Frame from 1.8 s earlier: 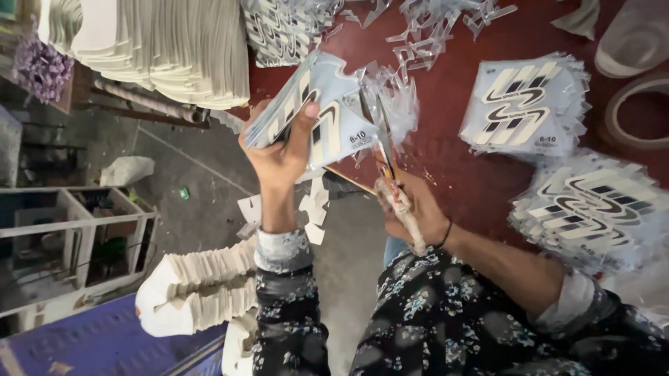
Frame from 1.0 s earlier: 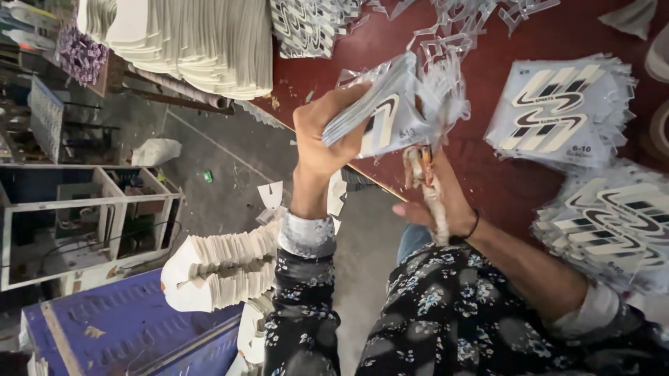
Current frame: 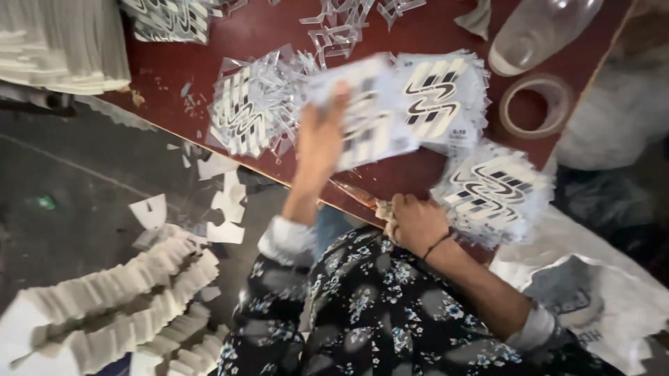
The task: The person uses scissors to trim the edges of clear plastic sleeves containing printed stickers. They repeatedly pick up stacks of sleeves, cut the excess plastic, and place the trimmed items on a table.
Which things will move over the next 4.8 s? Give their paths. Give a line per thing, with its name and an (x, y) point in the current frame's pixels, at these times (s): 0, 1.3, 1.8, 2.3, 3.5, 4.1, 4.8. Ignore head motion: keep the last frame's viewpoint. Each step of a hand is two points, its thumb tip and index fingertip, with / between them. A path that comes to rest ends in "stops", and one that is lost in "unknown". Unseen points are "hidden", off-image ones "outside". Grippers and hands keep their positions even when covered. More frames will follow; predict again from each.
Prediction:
scissors with cloth-wrapped handles: (374, 205) (355, 168) stops
stack of printed plastic sleeves: (361, 113) (458, 85) stops
stack of printed plastic sleeves: (256, 104) (256, 104) (256, 107) (261, 120) (229, 110) stops
heap of clear plastic offcuts: (350, 19) (337, 46) (375, 11) (363, 19) stops
left hand: (341, 92)/(342, 98) (300, 178)/(294, 165) (273, 158)/(271, 136) (268, 164)/(260, 146) (185, 184)/(211, 160) (193, 190)/(207, 164) (166, 192)/(191, 163)
right hand: (393, 222)/(403, 209) (374, 28)/outside (376, 55)/(378, 21) (296, 142)/(312, 102) (258, 132)/(249, 116) (233, 143)/(231, 127) (239, 163)/(237, 142)

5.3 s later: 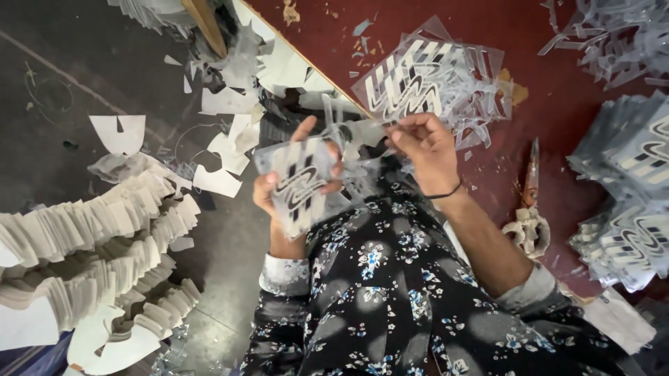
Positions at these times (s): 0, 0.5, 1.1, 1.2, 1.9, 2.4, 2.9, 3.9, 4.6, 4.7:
stack of printed plastic sleeves: (429, 84) (297, 174) (315, 172) (327, 170) (333, 180) (324, 178) (333, 175) (338, 168) stops
left hand: (273, 176)/(313, 125) (255, 156)/(285, 118) (295, 156)/(301, 115) (312, 156)/(313, 117) (291, 165)/(343, 118) (295, 155)/(321, 119) (312, 153)/(330, 122) (321, 151)/(323, 119) (326, 157)/(341, 117) (322, 161)/(341, 122)
right hand: (395, 139)/(399, 126) (411, 120)/(413, 95) (439, 132)/(434, 123) (426, 130)/(422, 121) (365, 217)/(365, 130) (409, 113)/(414, 86) (415, 118)/(412, 104) (370, 175)/(366, 154) (349, 219)/(353, 194) (353, 217)/(355, 158)

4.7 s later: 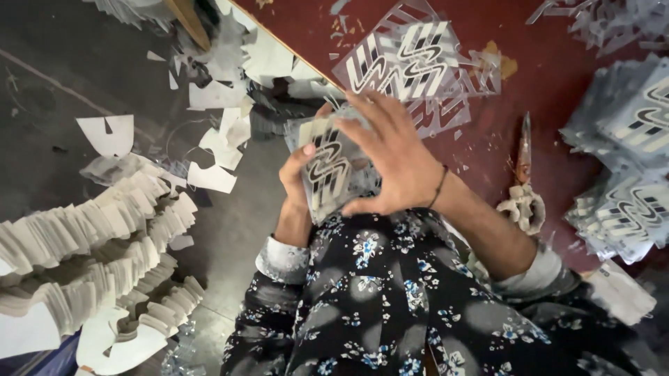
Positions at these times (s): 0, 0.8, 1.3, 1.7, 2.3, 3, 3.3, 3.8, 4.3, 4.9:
stack of printed plastic sleeves: (329, 164) (320, 165) (326, 169) (322, 163) (320, 156) (326, 163) (324, 175) (329, 159) (338, 187) (362, 189)
left hand: (309, 152)/(328, 111) (289, 143)/(313, 109) (300, 145)/(319, 109) (294, 147)/(330, 132) (261, 148)/(307, 110) (291, 163)/(326, 111) (289, 161)/(321, 111) (287, 141)/(318, 108) (314, 170)/(348, 115) (356, 197)/(379, 113)
right hand: (344, 208)/(342, 147) (428, 103)/(430, 81) (471, 71)/(464, 68) (376, 126)/(378, 104) (391, 134)/(391, 106) (338, 174)/(337, 148) (357, 130)/(358, 105) (360, 180)/(347, 169) (372, 178)/(330, 167) (382, 178)/(381, 153)

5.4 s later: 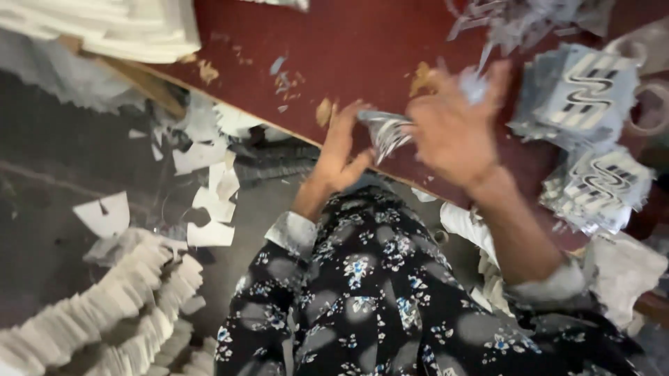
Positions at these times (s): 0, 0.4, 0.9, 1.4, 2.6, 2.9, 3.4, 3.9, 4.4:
scissors with cloth-wrapped handles: (476, 170) (476, 170) (468, 173) (432, 173) (434, 202) (451, 184) (431, 224) (421, 217) (418, 211)
stack of printed plastic sleeves: (389, 129) (391, 158) (385, 133) (370, 181) (420, 232) (382, 213) (401, 212) (395, 205) (406, 199)
left hand: (373, 147)/(368, 109) (377, 158)/(372, 121) (361, 129)/(357, 123) (347, 191)/(343, 185) (393, 239)/(393, 231) (352, 219)/(350, 214) (375, 219)/(373, 210) (376, 211)/(367, 196) (378, 208)/(374, 206)
right hand: (413, 120)/(423, 117) (412, 157)/(408, 153) (457, 204)/(482, 188) (447, 211)/(454, 204) (443, 279)/(425, 212) (437, 244)/(435, 234) (449, 309)/(425, 260) (430, 271)/(414, 253) (417, 268)/(406, 243)

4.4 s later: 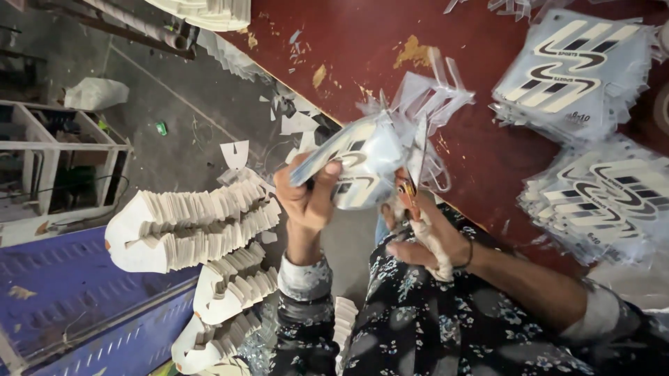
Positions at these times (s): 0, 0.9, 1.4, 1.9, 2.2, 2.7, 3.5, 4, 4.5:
scissors with cloth-wrapped handles: (410, 195) (417, 183) (388, 205) (400, 176) (398, 171) (410, 165) (426, 161) (416, 158) (461, 185)
stack of printed plastic sleeves: (355, 162) (328, 132) (281, 83) (322, 98) (312, 89) (338, 87) (383, 87) (351, 74) (422, 57)
left hand: (325, 161)/(325, 160) (299, 143)/(302, 137) (267, 89)/(261, 77) (308, 98)/(309, 97) (297, 91)/(299, 86) (315, 91)/(316, 83) (340, 90)/(339, 78) (312, 76)/(310, 56) (413, 40)/(417, 47)
right hand: (392, 245)/(390, 220) (399, 228)/(407, 221) (386, 282)/(380, 240) (387, 239)/(379, 185) (397, 206)/(393, 197) (415, 189)/(398, 179) (418, 179)/(400, 174) (399, 200)/(398, 192) (446, 214)/(462, 213)

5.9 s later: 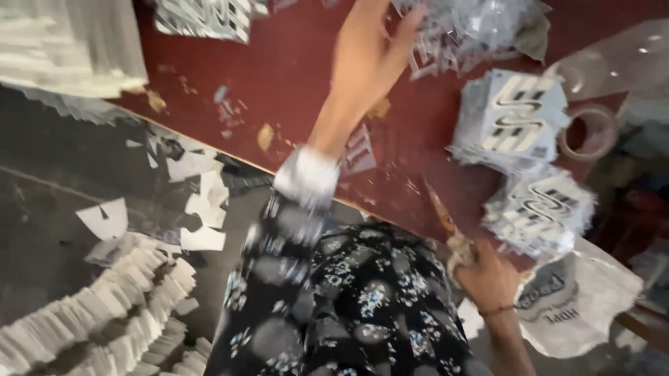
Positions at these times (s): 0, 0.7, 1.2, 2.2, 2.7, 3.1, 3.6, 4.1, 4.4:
scissors with cloth-wrapped handles: (450, 228) (337, 83) (422, 124) (425, 145) stops
heap of clear plastic offcuts: (470, 29) (470, 29) (470, 29) outside outside outside stops
loose bunch of printed plastic sleeves: hidden hidden hidden hidden hidden outside (273, 64) (299, 101) (299, 101)
single printed plastic sleeve: hidden hidden hidden hidden hidden hidden hidden (309, 131) (346, 142)
right hand: (455, 257)/(467, 247) (307, 98)/(333, 102) (393, 132)/(410, 150) outside (358, 8)/outside outside (305, 116)/(284, 91) (327, 129)/(324, 125) (365, 116)/(350, 107)

